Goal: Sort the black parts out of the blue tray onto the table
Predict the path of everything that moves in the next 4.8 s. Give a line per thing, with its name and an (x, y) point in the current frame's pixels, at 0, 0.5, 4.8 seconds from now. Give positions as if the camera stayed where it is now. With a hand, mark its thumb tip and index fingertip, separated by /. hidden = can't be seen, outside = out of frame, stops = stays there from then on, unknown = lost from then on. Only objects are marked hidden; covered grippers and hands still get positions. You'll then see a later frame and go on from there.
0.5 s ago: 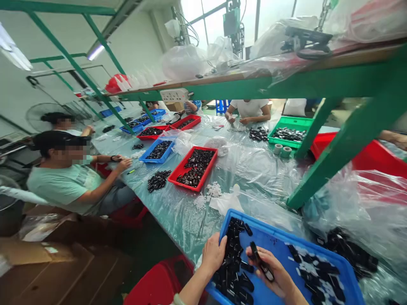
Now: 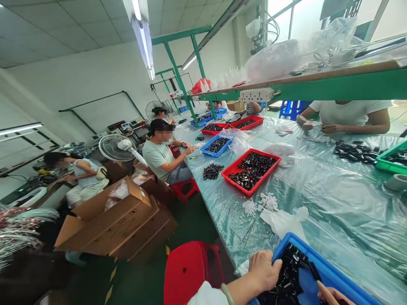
left hand: (279, 260)/(275, 262) (279, 260)/(275, 262) (281, 239)/(277, 244)

